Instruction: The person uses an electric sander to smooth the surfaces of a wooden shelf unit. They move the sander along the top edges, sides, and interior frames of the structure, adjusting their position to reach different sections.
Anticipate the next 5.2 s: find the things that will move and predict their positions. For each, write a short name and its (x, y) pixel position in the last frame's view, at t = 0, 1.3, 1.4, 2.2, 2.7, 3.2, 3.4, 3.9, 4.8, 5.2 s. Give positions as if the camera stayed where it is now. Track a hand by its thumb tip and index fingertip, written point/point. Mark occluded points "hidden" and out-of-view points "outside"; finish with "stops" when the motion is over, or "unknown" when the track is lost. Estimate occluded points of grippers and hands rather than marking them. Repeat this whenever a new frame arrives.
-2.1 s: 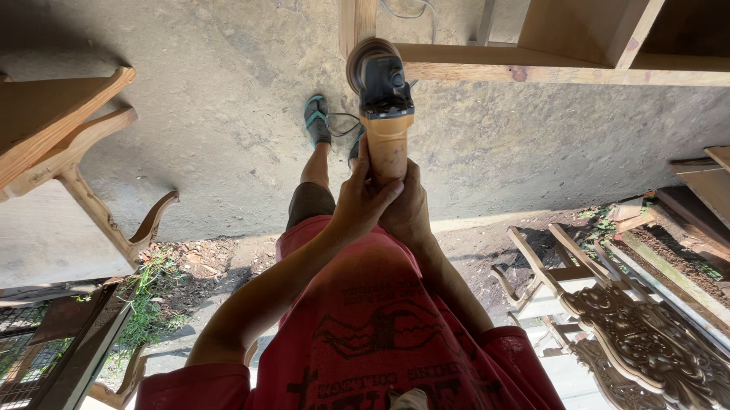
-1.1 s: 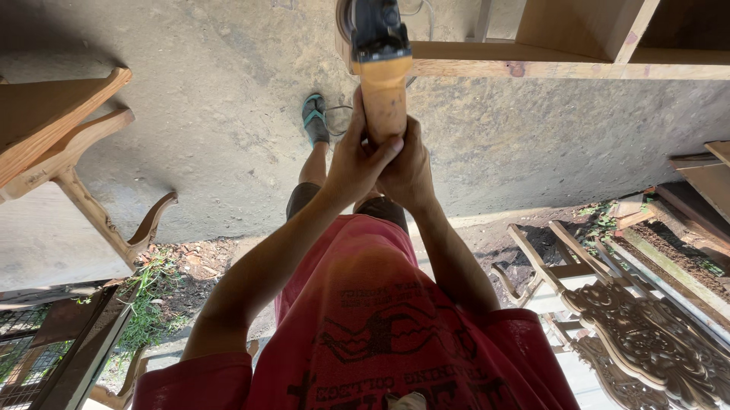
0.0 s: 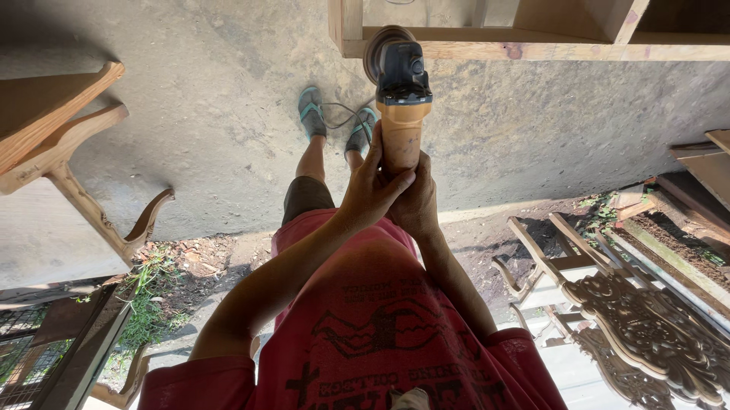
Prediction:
yellow and black electric sander: (403, 105) (465, 114) (478, 118) (355, 118) (404, 136) (456, 127) (494, 129) (412, 132) (556, 128) (566, 133)
left hand: (412, 176)/(377, 120) (468, 183)/(438, 129) (476, 185)/(449, 128) (378, 181)/(337, 139) (420, 198)/(383, 152) (465, 194)/(436, 144) (493, 196)/(465, 141) (431, 195)/(394, 150) (565, 192)/(532, 145) (579, 199)/(538, 151)
right hand: (378, 175)/(407, 153) (430, 187)/(461, 165) (441, 179)/(468, 162) (352, 187)/(375, 155) (395, 200)/(420, 173) (434, 194)/(460, 174) (459, 197)/(492, 177) (407, 200)/(434, 172) (528, 199)/(558, 172) (538, 200)/(568, 176)

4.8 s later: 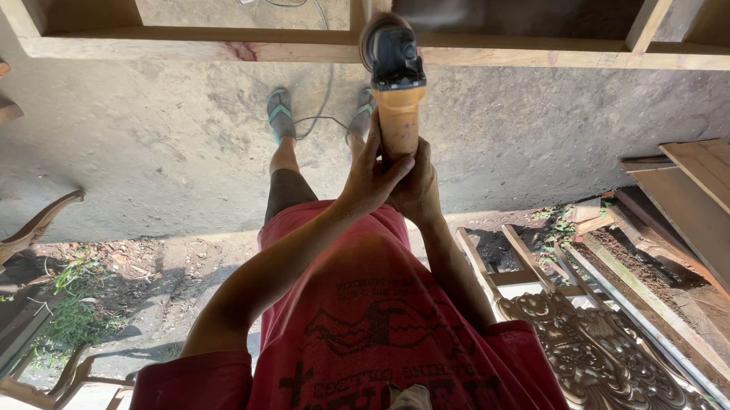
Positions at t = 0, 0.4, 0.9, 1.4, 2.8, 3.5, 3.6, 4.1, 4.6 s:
yellow and black electric sander: (398, 90) (405, 95) (430, 39) (416, 122) (410, 92) (276, 90) (325, 106) (530, 137) (517, 136)
left hand: (410, 160)/(375, 108) (419, 166)/(380, 113) (442, 120)/(400, 64) (429, 186)/(391, 135) (425, 160)/(385, 110) (309, 154)/(272, 113) (351, 166)/(315, 120) (528, 198)/(505, 146) (527, 202)/(491, 154)
right hand: (379, 168)/(408, 140) (388, 169)/(415, 144) (408, 126)/(438, 105) (397, 190)/(425, 162) (393, 167)/(421, 141) (295, 163)/(312, 124) (331, 173)/(351, 141) (495, 197)/(522, 176) (502, 199)/(525, 174)

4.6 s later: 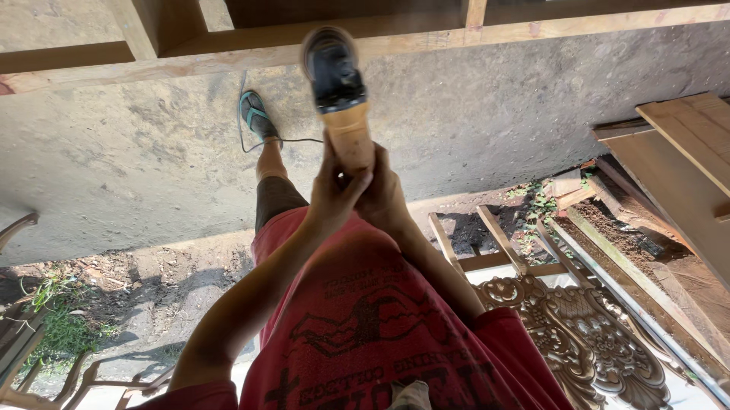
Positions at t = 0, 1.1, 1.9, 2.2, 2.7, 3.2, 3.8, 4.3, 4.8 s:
yellow and black electric sander: (342, 107) (367, 117) (436, 44) (455, 78) outside (480, 78) (510, 80) (484, 85) (574, 79)
left hand: (367, 175)/(326, 130) (387, 175)/(349, 132) (457, 110)/(413, 69) (476, 132)/(433, 91) (497, 67)/(447, 21) (492, 141)/(454, 95) (518, 143)/(482, 95) (512, 143)/(470, 104) (567, 144)/(537, 90)
right hand: (344, 176)/(366, 146) (361, 182)/(385, 150) (429, 123)/(453, 87) (443, 141)/(468, 108) (464, 70)/(486, 48) (464, 143)/(484, 119) (485, 151)/(511, 122) (485, 148)/(505, 122) (538, 141)/(548, 134)

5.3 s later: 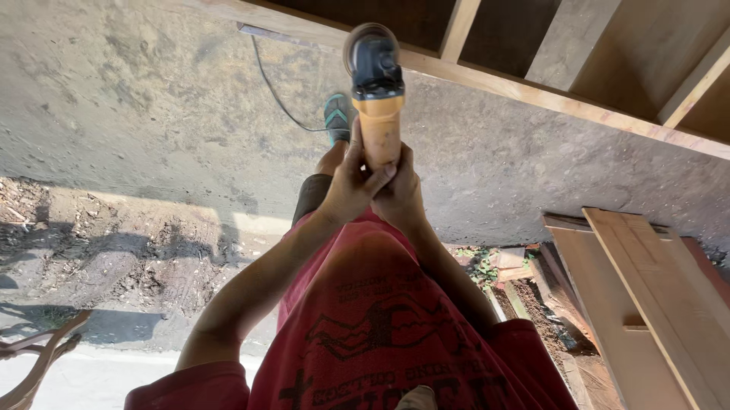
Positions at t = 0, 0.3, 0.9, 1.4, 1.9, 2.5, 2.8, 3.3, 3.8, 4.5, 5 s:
yellow and black electric sander: (378, 99) (256, 64) (499, 144) (541, 146) (410, 101) (488, 133) (556, 150) (577, 155) (587, 129) (592, 135) (586, 136)
left hand: (394, 164)/(357, 115) (291, 136)/(265, 94) (500, 202)/(473, 151) (527, 205)/(507, 152) (423, 157)/(389, 116) (492, 189)/(459, 145) (549, 206)/(520, 158) (577, 209)/(545, 162) (588, 189)/(549, 143) (594, 194)/(557, 146) (583, 196)/(547, 149)
right hand: (368, 171)/(393, 143) (276, 156)/(295, 112) (471, 201)/(497, 181) (500, 197)/(519, 187) (399, 171)/(415, 142) (467, 193)/(490, 169) (521, 202)/(532, 189) (545, 209)/(567, 190) (551, 192)/(575, 170) (562, 195)/(578, 176) (555, 193)/(571, 177)

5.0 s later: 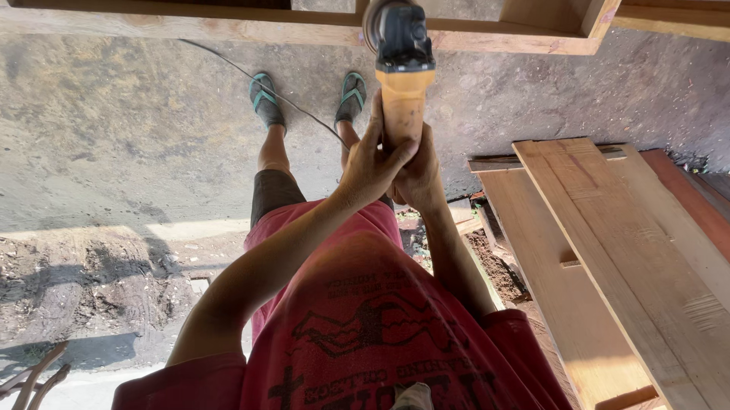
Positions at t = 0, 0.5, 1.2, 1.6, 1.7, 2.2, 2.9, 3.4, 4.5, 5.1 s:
yellow and black electric sander: (404, 73) (367, 97) (301, 94) (155, 106) (194, 111) (418, 96) (423, 81) (531, 82) (590, 77) (577, 95)
left hand: (413, 146)/(372, 97) (384, 160)/(342, 114) (317, 159)/(281, 112) (212, 167)/(183, 132) (237, 168)/(197, 129) (429, 155)/(394, 110) (451, 139)/(422, 108) (534, 140)/(505, 95) (585, 132)/(562, 84) (577, 147)/(551, 100)
right hand: (387, 149)/(407, 125) (358, 167)/(379, 139) (297, 166)/(318, 137) (205, 180)/(214, 140) (226, 185)/(238, 144) (404, 160)/(423, 136) (432, 144)/(449, 120) (507, 143)/(524, 125) (560, 133)/(579, 116) (550, 149)/(563, 130)

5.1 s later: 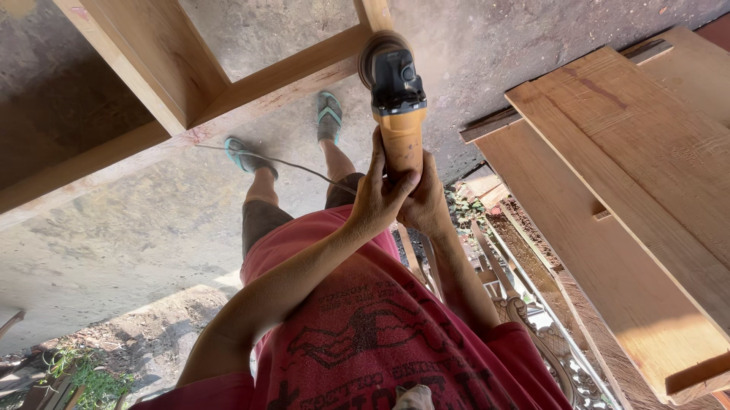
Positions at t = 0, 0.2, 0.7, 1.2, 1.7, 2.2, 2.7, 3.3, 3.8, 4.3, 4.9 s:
yellow and black electric sander: (399, 112) (390, 88) (371, 122) (362, 107) (269, 155) (357, 131) (212, 166) (31, 205) (166, 164) (306, 66) outside
left hand: (416, 174)/(374, 127) (410, 155)/(365, 108) (389, 183)/(350, 137) (377, 175)/(334, 125) (300, 211)/(262, 170) (366, 201)/(327, 146) (244, 223)/(209, 185) (73, 250)/(51, 220) (192, 223)/(156, 180) (294, 140)/(279, 72) (304, 41)/outside
right hand: (389, 183)/(408, 152) (381, 166)/(402, 134) (364, 191)/(380, 161) (351, 181)/(370, 158) (287, 220)/(300, 189) (344, 195)/(356, 172) (229, 232)/(240, 204) (103, 255)/(101, 222) (181, 229)/(196, 199) (272, 138)/(298, 118) (276, 39)/(312, 25)

